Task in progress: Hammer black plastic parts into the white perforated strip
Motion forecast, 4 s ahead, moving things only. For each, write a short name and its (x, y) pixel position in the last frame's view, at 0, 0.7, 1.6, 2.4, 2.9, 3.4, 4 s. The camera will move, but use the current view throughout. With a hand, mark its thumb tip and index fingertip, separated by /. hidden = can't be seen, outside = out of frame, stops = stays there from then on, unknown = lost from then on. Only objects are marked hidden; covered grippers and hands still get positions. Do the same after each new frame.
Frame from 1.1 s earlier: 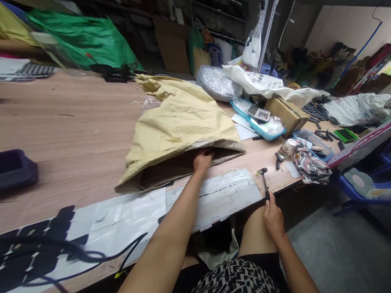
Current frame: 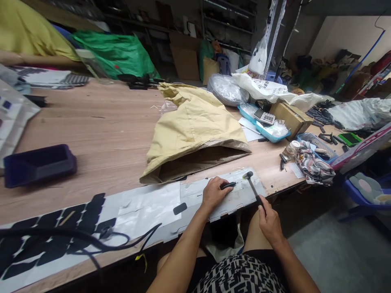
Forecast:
small hammer with black grip: (254, 190) (241, 194) (266, 183) (274, 169) hidden hidden (246, 153)
yellow woven sack: (195, 133) (195, 133) (195, 133) (198, 131) (198, 129) (200, 125) (195, 125)
black plastic part: (228, 186) (227, 185) (230, 216) hidden hidden hidden hidden
left hand: (231, 187)/(229, 184) (231, 186)/(230, 185) (232, 217)/(232, 213) (181, 158)/(161, 148) (179, 157)/(180, 152) (191, 151)/(189, 147) (188, 147)/(189, 149)
right hand: (262, 207)/(260, 195) (252, 211)/(248, 198) (271, 199)/(272, 189) (280, 183)/(281, 175) (249, 156)/(256, 143) (235, 114)/(234, 113) (224, 129)/(224, 134)

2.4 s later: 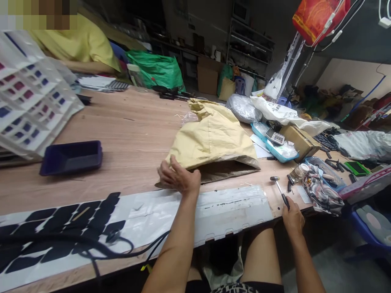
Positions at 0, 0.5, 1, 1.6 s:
small hammer with black grip: (280, 190) hidden hidden (259, 172)
left hand: (196, 169)/(181, 158) (193, 168)/(194, 163) (205, 163)/(205, 159) (205, 160)/(204, 162)
right hand: (286, 206)/(288, 197) (258, 174)/(266, 163) (251, 135)/(250, 133) (241, 148)/(240, 151)

